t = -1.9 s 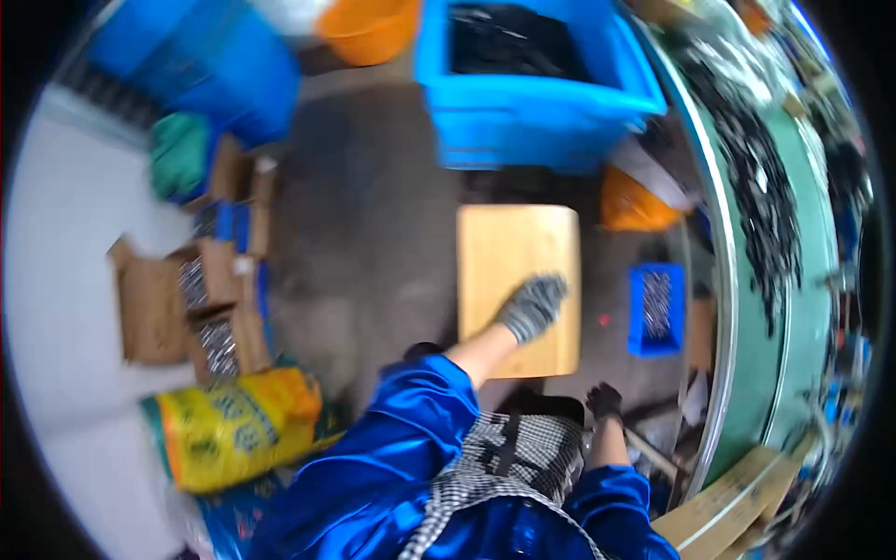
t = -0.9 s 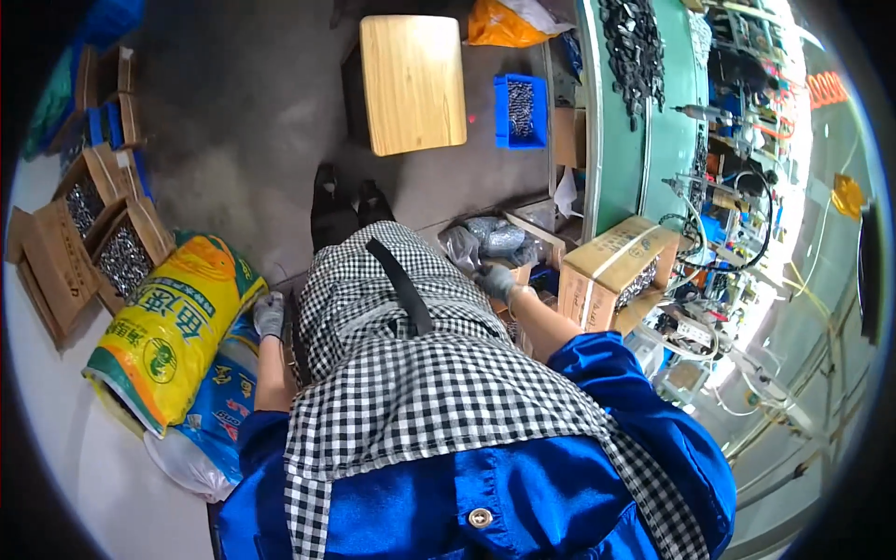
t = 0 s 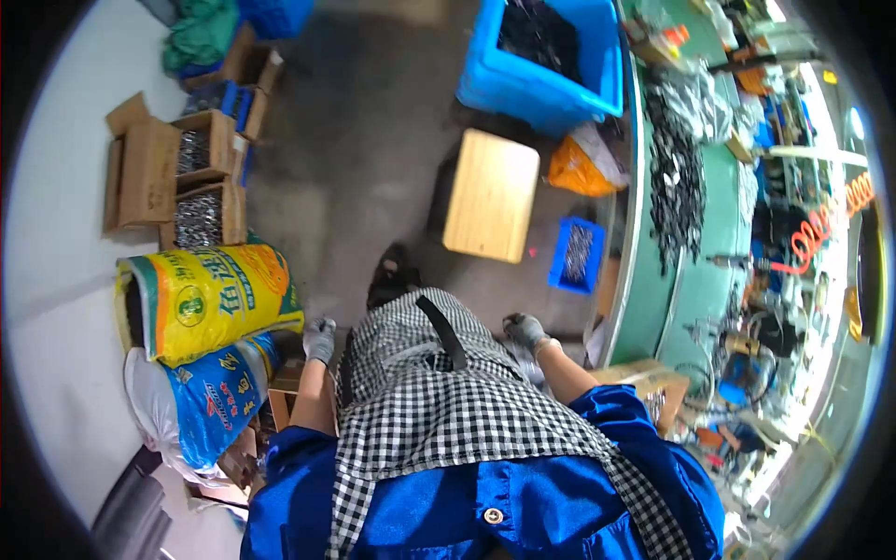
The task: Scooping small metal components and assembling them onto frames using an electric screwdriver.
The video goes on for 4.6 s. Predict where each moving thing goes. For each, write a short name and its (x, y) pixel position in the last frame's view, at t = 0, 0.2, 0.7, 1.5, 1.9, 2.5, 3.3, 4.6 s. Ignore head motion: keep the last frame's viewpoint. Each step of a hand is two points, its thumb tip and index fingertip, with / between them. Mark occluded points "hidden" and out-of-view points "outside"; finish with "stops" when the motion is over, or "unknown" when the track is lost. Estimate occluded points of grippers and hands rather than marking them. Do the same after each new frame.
left hand: (331, 325)/(327, 327) (321, 344)/(314, 342) (307, 325)/(307, 329) (263, 288)/(268, 294) (296, 239)/(302, 246) (218, 143)/(217, 151) (213, 156)/(200, 164) (211, 147)/(213, 151)
right hand: (503, 323)/(503, 320) (492, 301)/(489, 297) (490, 257)/(487, 258) (425, 142)/(426, 141) (398, 50)/(394, 50) (302, 83)/(290, 87) (300, 87)/(296, 84) (303, 83)/(298, 81)

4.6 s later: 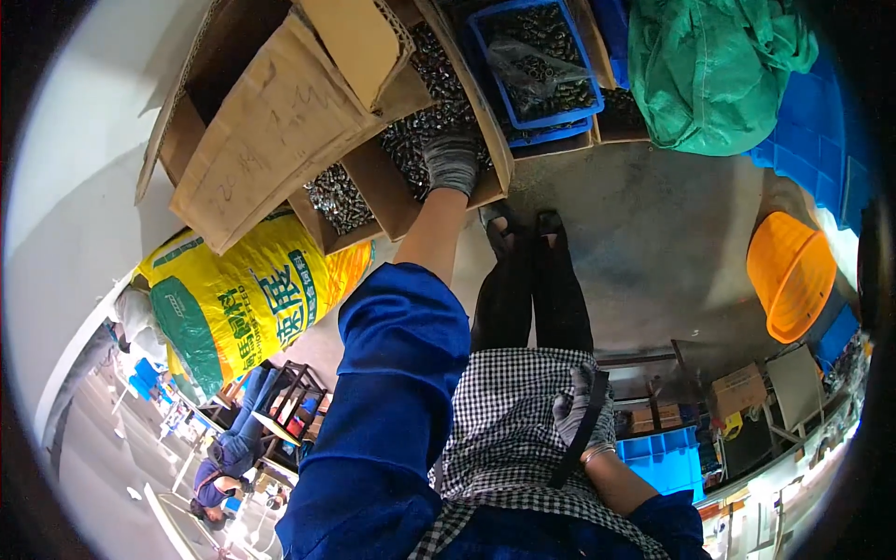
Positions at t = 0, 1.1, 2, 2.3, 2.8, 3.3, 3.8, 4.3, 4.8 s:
small metal components: hidden hidden (431, 224) (433, 227) hidden hidden hidden (512, 315) (507, 311)
left hand: (467, 138)/(463, 135) (433, 163)/(425, 159) (441, 225)/(440, 217) (452, 228)/(451, 223) (460, 253)/(459, 245) (496, 305)/(495, 300) (421, 189)/(418, 183) (505, 321)/(510, 310) (434, 174)/(421, 164)

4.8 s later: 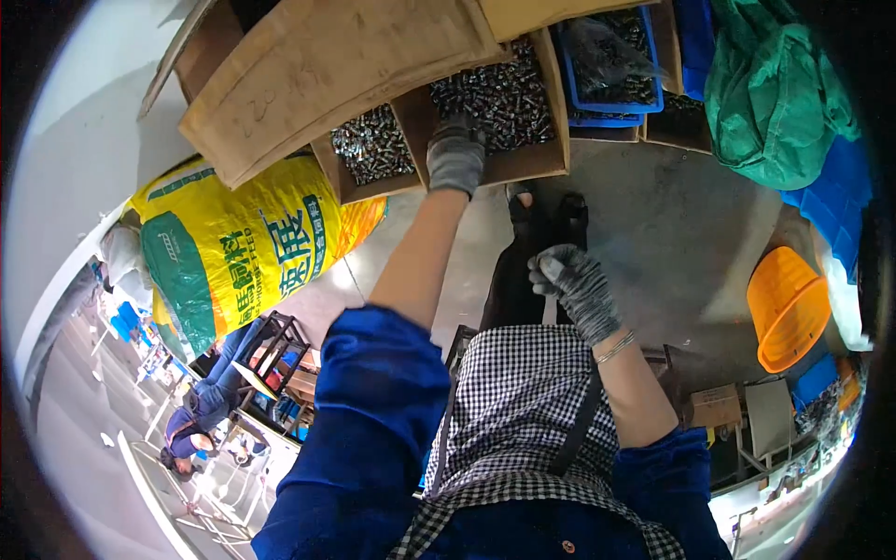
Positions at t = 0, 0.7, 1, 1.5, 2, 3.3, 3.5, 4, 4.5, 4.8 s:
left hand: (495, 137)/(481, 124) (524, 184)/(524, 175) (556, 290)/(554, 274) (552, 303)/(551, 283) (557, 306)/(548, 274) (544, 110)/(548, 95) (538, 115)/(536, 109) (529, 140)/(527, 131) (554, 318)/(551, 303) (556, 336)/(560, 313)
right hand: (553, 258)/(550, 258) (573, 269)/(570, 261) (568, 278)/(564, 271) (559, 294)/(557, 286) (549, 307)/(552, 289) (568, 352)/(577, 343) (567, 352)/(575, 342) (575, 347)/(580, 339) (565, 327)/(570, 311) (571, 331)/(575, 317)

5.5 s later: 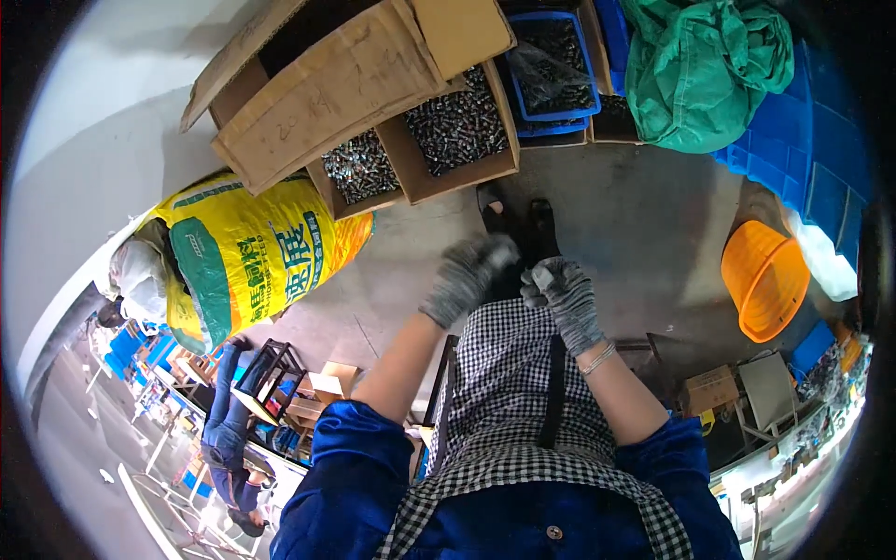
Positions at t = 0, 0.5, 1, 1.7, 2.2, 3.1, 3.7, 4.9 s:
left hand: (506, 256)/(506, 246) (438, 144)/(427, 139) (426, 114)/(418, 101) (531, 149)/(527, 145) (521, 127)/(513, 127) (553, 184)/(550, 178) (600, 207)/(600, 199) (604, 194)/(600, 185)
right hand: (537, 275)/(539, 273) (584, 282)/(586, 275) (577, 232)/(576, 222) (555, 151)/(552, 145) (579, 172)/(575, 163) (565, 174)/(564, 165) (562, 122)/(559, 116) (595, 146)/(595, 135)

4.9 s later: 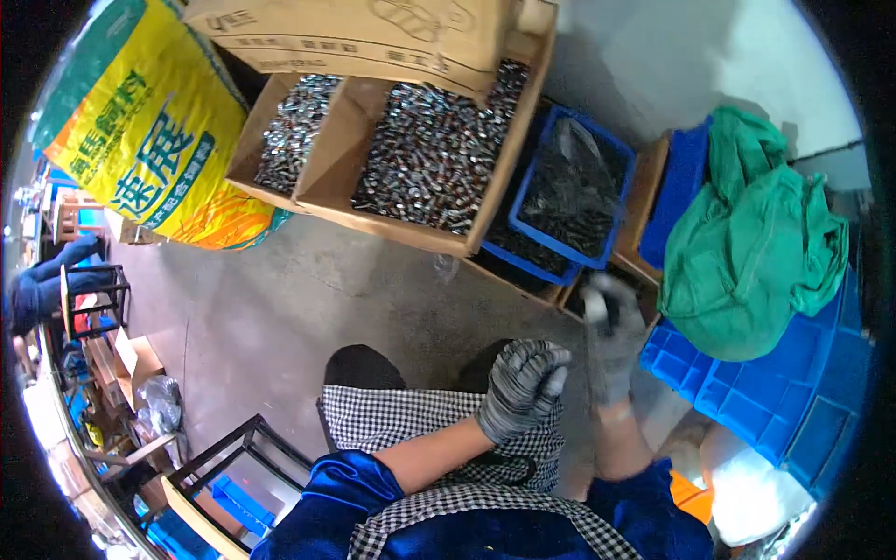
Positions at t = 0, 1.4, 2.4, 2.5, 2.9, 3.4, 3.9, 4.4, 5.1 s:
left hand: (565, 370)/(568, 354) outside (213, 489)/(224, 490) (222, 506)/(235, 504) (149, 459)/(158, 455) (207, 468)/(221, 472) (116, 437)/(125, 440) (113, 410)/(122, 414) unknown
right hand: (594, 298)/(601, 284) outside/(558, 543) (187, 314)/(239, 271) (271, 280)/(306, 252) (159, 198)/(175, 197) (126, 227)/(136, 218) (72, 307)/(78, 300) (92, 244)/(97, 237) (74, 239)/(80, 235)

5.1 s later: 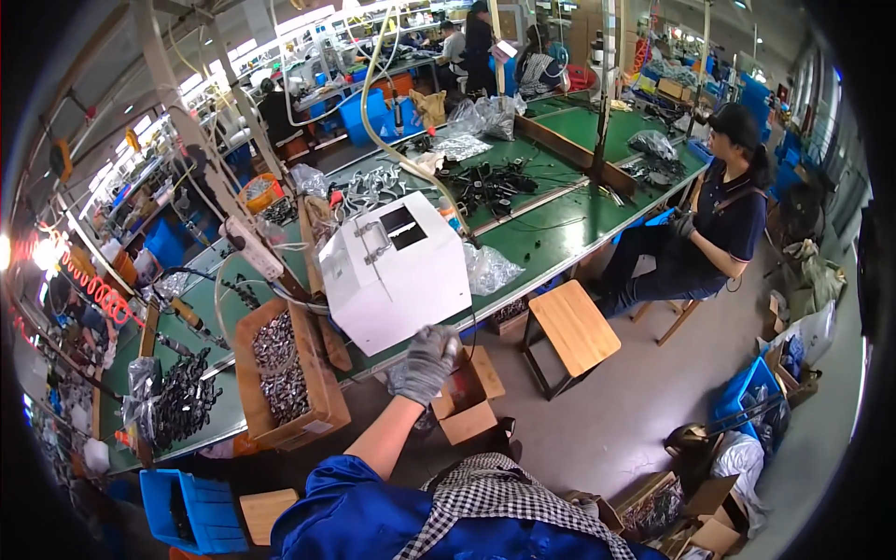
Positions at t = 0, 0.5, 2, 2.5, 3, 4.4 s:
left hand: (451, 342)/(451, 333) (448, 240)/(448, 232) (516, 227)/(516, 225) (508, 233)/(508, 234) (503, 223)/(502, 229) (512, 191)/(493, 185)
right hand: (578, 487)/(579, 488) (598, 444)/(595, 447) (534, 227)/(535, 228) (501, 208)/(506, 205) (514, 211)/(519, 211) (510, 182)/(502, 182)

